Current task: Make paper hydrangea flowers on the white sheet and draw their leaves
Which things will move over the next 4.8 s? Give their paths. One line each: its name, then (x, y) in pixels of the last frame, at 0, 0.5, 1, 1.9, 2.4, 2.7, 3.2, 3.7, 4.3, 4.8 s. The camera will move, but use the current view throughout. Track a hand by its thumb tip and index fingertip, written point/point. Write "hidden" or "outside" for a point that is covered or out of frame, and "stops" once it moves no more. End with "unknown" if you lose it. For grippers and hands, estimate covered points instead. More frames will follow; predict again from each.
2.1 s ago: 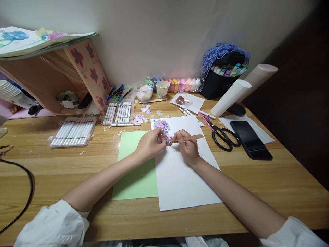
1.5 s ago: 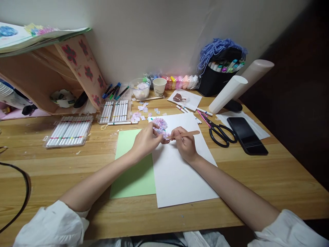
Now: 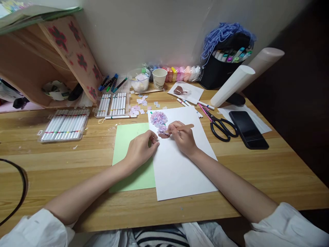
small lilac paper petal: hidden hidden hidden hidden hidden (148, 105) (163, 131) (164, 130) (162, 131) hidden
left hand: (156, 143)/(157, 141) (156, 144)/(156, 142) (156, 143)/(156, 143) (139, 110)/(138, 111) (147, 107)/(146, 108) (149, 104)/(147, 107) (162, 131)/(159, 134) (162, 129)/(158, 132) (152, 137)/(149, 147) (152, 138)/(149, 147)
right hand: (171, 125)/(170, 135) (169, 125)/(168, 133) (168, 126)/(167, 134) (178, 122)/(174, 132) (179, 123)/(173, 132) (180, 122)/(174, 131) (174, 124)/(169, 134) (170, 125)/(167, 134) stops

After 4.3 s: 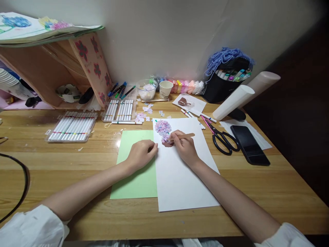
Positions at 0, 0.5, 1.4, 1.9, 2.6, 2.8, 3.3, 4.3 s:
wooden-colored craft tweezers: (182, 137) (183, 139) (189, 137) (190, 138) (193, 138) (192, 138) (184, 140) (190, 138)
small lilac paper petal: hidden hidden hidden (151, 110) (164, 122) (168, 139) (168, 140) hidden
left hand: (156, 145)/(153, 154) (156, 146)/(153, 155) (145, 123)/(145, 126) (151, 110)/(151, 112) (165, 119)/(161, 122) (167, 138)/(163, 140) (165, 139)/(162, 142) (154, 126)/(152, 132)
right hand: (173, 133)/(171, 141) (173, 135)/(170, 144) (181, 132)/(176, 141) (181, 133)/(176, 141) (186, 132)/(179, 140) (186, 132)/(179, 140) (176, 135)/(173, 144) (182, 133)/(177, 142)

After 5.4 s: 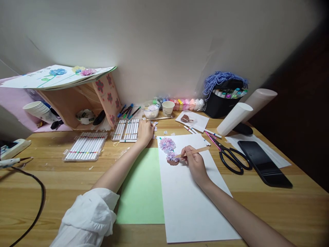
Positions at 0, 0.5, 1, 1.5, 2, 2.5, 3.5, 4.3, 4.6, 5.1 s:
wooden-colored craft tweezers: (193, 152) (191, 151) (191, 154) (191, 155) (196, 162) (192, 164) (192, 163) (191, 163) (189, 160) (194, 154)
small lilac paper petal: hidden (156, 126) (157, 124) (158, 138) (176, 169) (178, 167) (175, 167) (175, 167) hidden hidden
left hand: (153, 126)/(152, 128) (154, 127)/(153, 128) (155, 125)/(154, 126) (158, 137)/(154, 134) (177, 170)/(173, 165) (175, 167)/(174, 163) (166, 181)/(163, 182) (166, 180)/(163, 182) (165, 180)/(162, 181) (149, 137)/(148, 138)
right hand: (186, 147)/(183, 156) (186, 145)/(182, 155) (186, 147)/(183, 157) (187, 148)/(184, 157) (190, 156)/(186, 169) (184, 158)/(184, 171) (185, 157)/(183, 170) (184, 157)/(182, 168) (181, 157)/(180, 168) (190, 147)/(187, 158)

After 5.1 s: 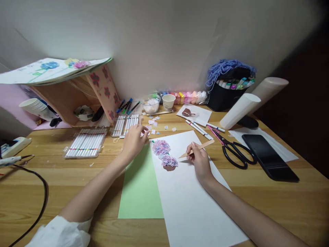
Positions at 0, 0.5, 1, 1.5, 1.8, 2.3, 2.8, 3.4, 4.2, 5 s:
wooden-colored craft tweezers: (196, 149) (196, 149) (196, 149) (196, 150) (189, 163) (184, 170) (185, 169) (182, 170) (184, 167) (189, 153)
small pale blue paper petal: (166, 128) (166, 128) (165, 128) (163, 162) (165, 170) (165, 168) (164, 167) (164, 167) (165, 165) hidden
left hand: (149, 132)/(148, 133) (159, 132)/(156, 132) (166, 127)/(164, 127) (163, 163)/(161, 163) (165, 168)/(163, 167) (163, 166)/(163, 165) (162, 167)/(163, 165) (161, 166)/(162, 163) (156, 154)/(156, 157) (148, 123)/(147, 123)
right hand: (192, 142)/(189, 153) (191, 142)/(188, 153) (192, 142)/(189, 153) (191, 144)/(187, 155) (180, 158)/(178, 169) (172, 166)/(170, 173) (174, 164)/(172, 173) (171, 166)/(169, 173) (173, 163)/(170, 172) (182, 147)/(180, 157)

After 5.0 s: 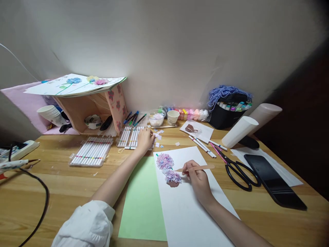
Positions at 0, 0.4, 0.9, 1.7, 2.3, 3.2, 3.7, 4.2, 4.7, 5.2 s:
wooden-colored craft tweezers: (194, 169) (194, 167) (195, 167) (195, 168) (199, 170) (193, 182) (190, 181) (189, 176) (191, 178) (191, 178)
small bluish-purple paper petal: hidden hidden hidden (155, 122) (166, 175) (172, 182) stops
left hand: (154, 135)/(152, 135) (158, 131)/(157, 131) (157, 129)/(157, 131) (156, 128)/(157, 130) (166, 173)/(164, 176) (167, 183)/(166, 184) (168, 182)/(166, 184) stops
right hand: (187, 162)/(185, 172) (187, 161)/(184, 171) (188, 161)/(185, 171) (188, 161)/(185, 172) (194, 164)/(189, 173) (181, 176)/(179, 186) (180, 176)/(177, 185) (178, 172)/(177, 182) (180, 173)/(179, 183) (180, 174)/(179, 184)

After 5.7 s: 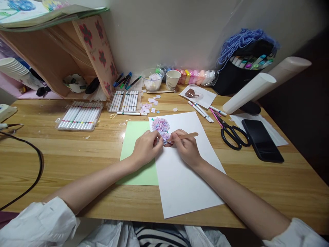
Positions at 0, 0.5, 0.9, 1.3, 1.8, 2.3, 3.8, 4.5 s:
wooden-colored craft tweezers: (184, 137) (183, 139) (183, 137) (184, 138) (188, 137) (191, 128) (200, 127) (191, 133)
small lilac paper petal: hidden hidden hidden hidden hidden (154, 112) (173, 137) (173, 137)
left hand: (162, 139)/(160, 143) (160, 138)/(158, 143) (160, 138)/(158, 143) (159, 138)/(158, 143) (153, 126)/(152, 130) (153, 110)/(151, 109) (171, 136)/(170, 137) (169, 136)/(169, 135)
right hand: (173, 134)/(171, 143) (173, 136)/(171, 144) (173, 134)/(171, 142) (175, 134)/(172, 143) (180, 131)/(176, 142) (187, 122)/(182, 133) (194, 120)/(188, 132) (182, 129)/(178, 139)

